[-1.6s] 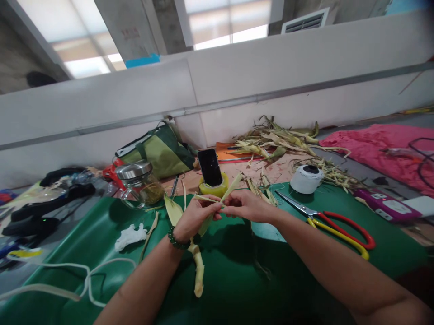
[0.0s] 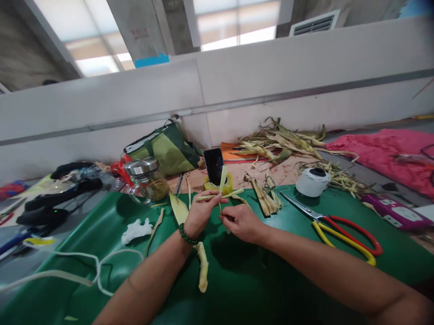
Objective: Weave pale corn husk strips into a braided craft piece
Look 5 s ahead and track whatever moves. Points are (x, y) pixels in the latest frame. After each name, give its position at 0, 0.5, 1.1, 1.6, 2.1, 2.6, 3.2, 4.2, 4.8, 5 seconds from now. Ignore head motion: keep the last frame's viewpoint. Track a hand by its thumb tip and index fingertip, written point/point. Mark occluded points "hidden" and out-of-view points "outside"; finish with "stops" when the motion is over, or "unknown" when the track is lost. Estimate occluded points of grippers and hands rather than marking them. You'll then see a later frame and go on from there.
pale corn husk braid: (220, 198) (221, 197) (226, 203) (226, 194) (223, 197) (226, 201) (226, 203) (233, 219) stops
left hand: (227, 194)/(220, 194) (229, 197)/(225, 194) (231, 205)/(225, 195) (217, 190)/(218, 200) (227, 198)/(229, 193) (233, 202)/(232, 206) (230, 200)/(230, 210) (240, 228)/(237, 233) (238, 214)/(231, 223) (237, 219)/(229, 224)
right hand: (221, 215)/(230, 226) (218, 216)/(226, 225) (229, 202)/(231, 208) (233, 190)/(234, 194) (233, 194)/(233, 188) (231, 201)/(231, 205) (230, 203)/(234, 201) (226, 209)/(239, 218) (236, 216)/(235, 216) (235, 213)/(235, 219)

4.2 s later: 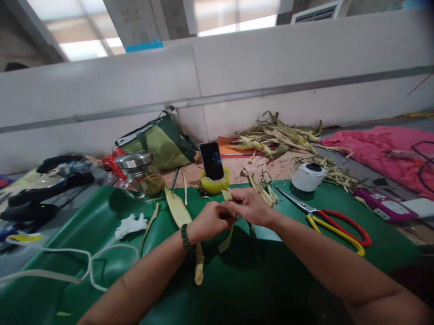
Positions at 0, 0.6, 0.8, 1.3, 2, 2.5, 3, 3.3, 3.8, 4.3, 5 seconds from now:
pale corn husk braid: (229, 213) (228, 209) (226, 212) (217, 189) (217, 189) (214, 189) (216, 190) (218, 191) (215, 192) (222, 202) (220, 198)
left hand: (236, 222)/(233, 227) (234, 208)/(227, 218) (234, 214)/(225, 219) (227, 191)/(222, 187) (219, 183)/(224, 185) (220, 187)/(215, 186) (225, 191)/(220, 195) (221, 186)/(225, 194) (221, 190)/(221, 196) (231, 209)/(229, 210) (227, 203)/(228, 200)
right hand: (223, 204)/(235, 212) (232, 211)/(231, 211) (231, 208)/(231, 213) (214, 205)/(220, 211) (215, 202)/(218, 217) (215, 204)/(220, 213) (226, 197)/(230, 202) (228, 195)/(233, 203) (227, 197)/(234, 205) (225, 191)/(228, 198) (221, 208)/(228, 218)

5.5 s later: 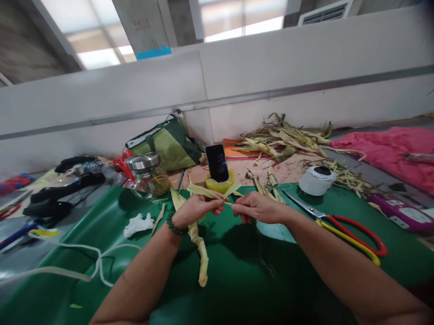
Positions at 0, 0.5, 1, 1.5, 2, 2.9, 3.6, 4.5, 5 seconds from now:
pale corn husk braid: (223, 200) (227, 205) (229, 206) (234, 213) (223, 190) (222, 194) (223, 192) (219, 191) (219, 187)
left hand: (228, 203)/(227, 202) (231, 206)/(226, 201) (231, 207)/(234, 208) (243, 224)/(239, 230) (229, 193)/(228, 190) (230, 195)/(228, 193) (229, 198)/(229, 193) (221, 192)/(224, 195) (211, 187)/(216, 178)
right hand: (230, 207)/(240, 219) (239, 191)/(237, 182) (233, 196)/(237, 206) (225, 206)/(234, 213) (226, 204)/(236, 211) (218, 210)/(222, 221) (230, 200)/(227, 200) (231, 198)/(230, 184) (235, 194)/(231, 193)

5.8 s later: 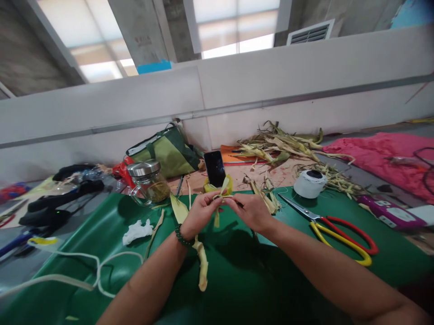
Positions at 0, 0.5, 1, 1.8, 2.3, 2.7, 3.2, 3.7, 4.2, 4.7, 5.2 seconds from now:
pale corn husk braid: (220, 198) (223, 196) (228, 203) (220, 195) (222, 203) (227, 200) (227, 201) (223, 206) stops
left hand: (228, 198)/(230, 191) (230, 201)/(233, 194) (234, 207)/(237, 202) (217, 201)/(221, 199) (228, 206)/(227, 207) (232, 201)/(229, 209) (231, 200)/(226, 215) (232, 202)/(227, 210) (228, 214)/(229, 210) (227, 211)/(228, 205) (226, 210)/(230, 201)
right hand: (226, 199)/(231, 206) (221, 211)/(219, 213) (226, 199)/(233, 202) (230, 212)/(224, 212) (227, 204)/(230, 212) (229, 205)/(231, 211) (233, 189)/(240, 203) (225, 205)/(221, 207) (226, 203)/(225, 208) (225, 204)/(224, 208) (225, 205)/(222, 196)

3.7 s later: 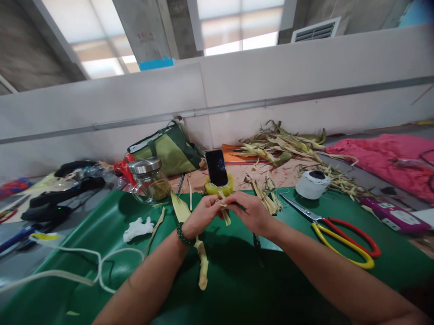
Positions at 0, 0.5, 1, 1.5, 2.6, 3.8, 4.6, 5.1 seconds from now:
pale corn husk braid: (224, 205) (224, 204) (223, 203) (224, 202) (225, 201) (226, 203) (232, 209) (233, 209)
left hand: (233, 201)/(228, 209) (229, 213)/(230, 209) (228, 210)/(229, 205) (227, 209)/(232, 200) (226, 205)/(222, 179) (236, 208)/(233, 203) (240, 220)/(238, 220) (243, 216)/(238, 219)
right hand: (226, 204)/(222, 206) (227, 203)/(226, 207) (226, 203)/(225, 207) (226, 204)/(223, 195) (229, 201)/(225, 200) (228, 200)/(226, 187) (225, 199)/(225, 202) (229, 200)/(233, 203)

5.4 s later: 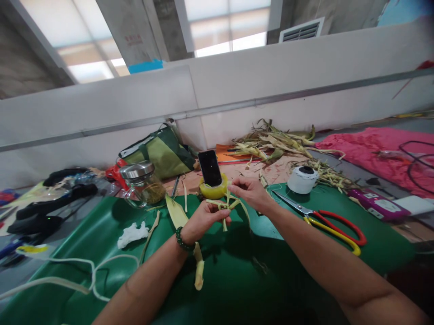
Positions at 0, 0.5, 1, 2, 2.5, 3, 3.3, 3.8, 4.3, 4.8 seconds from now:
pale corn husk braid: (226, 206) (220, 199) (221, 201) (227, 199) (230, 202) (227, 205) (225, 204) (226, 206) (223, 198) (223, 199)
left hand: (235, 211)/(230, 217) (229, 205)/(227, 208) (232, 211)/(228, 216) (230, 208)/(219, 201) (231, 211)/(219, 205) (228, 210)/(224, 210) (227, 209)/(223, 216) (228, 215)/(227, 203) stops
right hand: (228, 185)/(230, 191) (228, 190)/(232, 193) (223, 198)/(224, 200) (227, 212)/(228, 207) (229, 212)/(232, 209) (226, 216)/(228, 211) (225, 213)/(231, 210) (224, 209)/(228, 209) (219, 199)/(225, 205) (220, 201)/(224, 203)

